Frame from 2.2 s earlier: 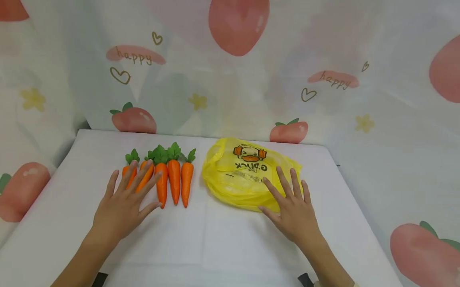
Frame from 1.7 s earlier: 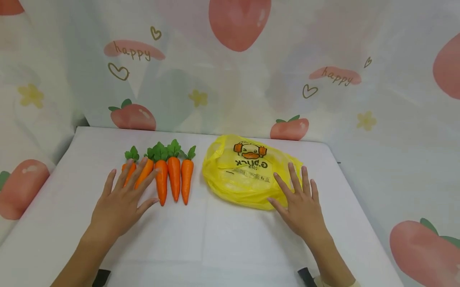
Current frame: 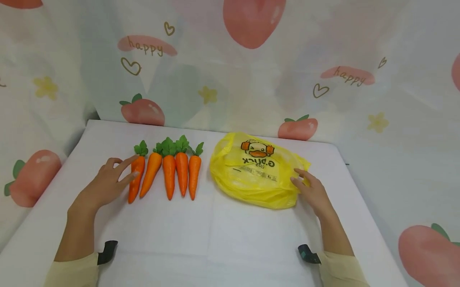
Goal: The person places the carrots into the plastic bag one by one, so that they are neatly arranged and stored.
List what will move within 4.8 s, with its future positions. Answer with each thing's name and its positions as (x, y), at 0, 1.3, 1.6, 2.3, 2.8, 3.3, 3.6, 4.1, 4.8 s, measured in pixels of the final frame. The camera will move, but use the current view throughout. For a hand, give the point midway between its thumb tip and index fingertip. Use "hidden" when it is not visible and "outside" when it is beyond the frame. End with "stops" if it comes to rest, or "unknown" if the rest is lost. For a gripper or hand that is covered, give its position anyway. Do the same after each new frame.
orange toy carrot with green leaves: (136, 173) (137, 174) (136, 173) (135, 165) (156, 160) (173, 156) (186, 154) (206, 159) (234, 167)
left hand: (146, 166) (153, 169) (151, 169) (149, 161) (168, 156) (184, 152) (197, 151) (214, 153) (242, 162)

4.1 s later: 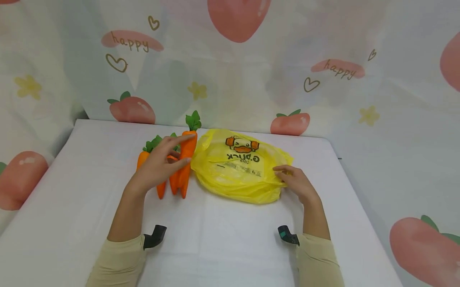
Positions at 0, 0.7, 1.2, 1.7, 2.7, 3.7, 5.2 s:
orange toy carrot with green leaves: (187, 153) (215, 162) (224, 168) (228, 169) (245, 166) (257, 165) (262, 168)
left hand: (201, 149) (230, 158) (239, 164) (243, 164) (260, 162) (270, 158) (273, 164)

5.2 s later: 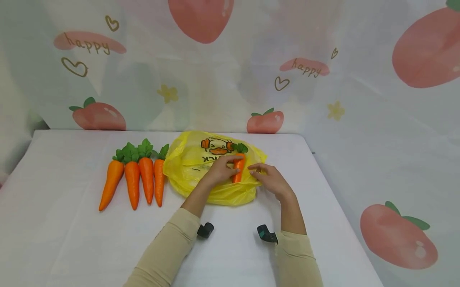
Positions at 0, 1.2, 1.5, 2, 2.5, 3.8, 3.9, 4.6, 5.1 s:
left hand: (249, 163) (234, 157) (227, 158) (220, 163) (217, 172) (172, 178) (167, 178) (136, 166) (126, 166)

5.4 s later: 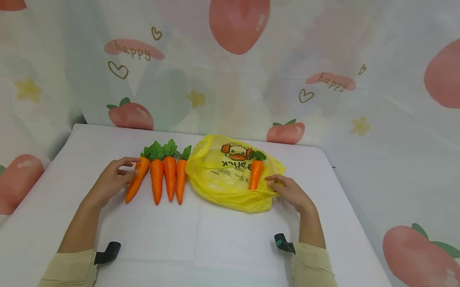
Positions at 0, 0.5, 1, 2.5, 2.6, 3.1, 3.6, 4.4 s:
orange toy carrot with green leaves: (139, 175) (140, 175) (139, 175) (137, 173) (137, 172) (144, 169) (151, 169) (172, 164)
left hand: (149, 166) (151, 173) (153, 174) (152, 171) (152, 171) (158, 168) (164, 169) (185, 165)

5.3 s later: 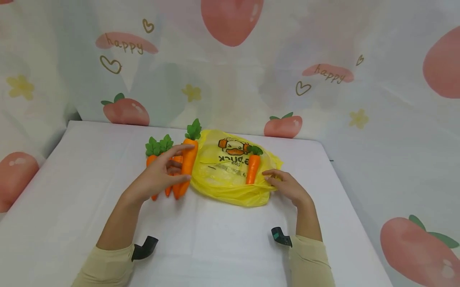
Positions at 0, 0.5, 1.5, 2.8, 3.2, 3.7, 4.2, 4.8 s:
orange toy carrot with green leaves: (188, 161) (204, 165) (219, 172) (229, 170) (234, 170) (237, 169) (241, 167) (242, 167)
left hand: (202, 163) (217, 168) (232, 172) (242, 170) (247, 169) (250, 168) (254, 166) (256, 166)

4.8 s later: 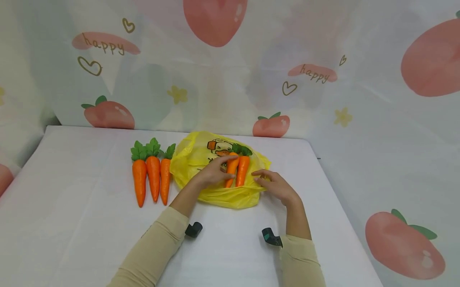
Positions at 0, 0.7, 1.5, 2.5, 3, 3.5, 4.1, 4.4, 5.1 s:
left hand: (245, 167) (243, 166) (244, 167) (239, 166) (234, 167) (222, 167) (213, 173) (202, 176) (183, 181)

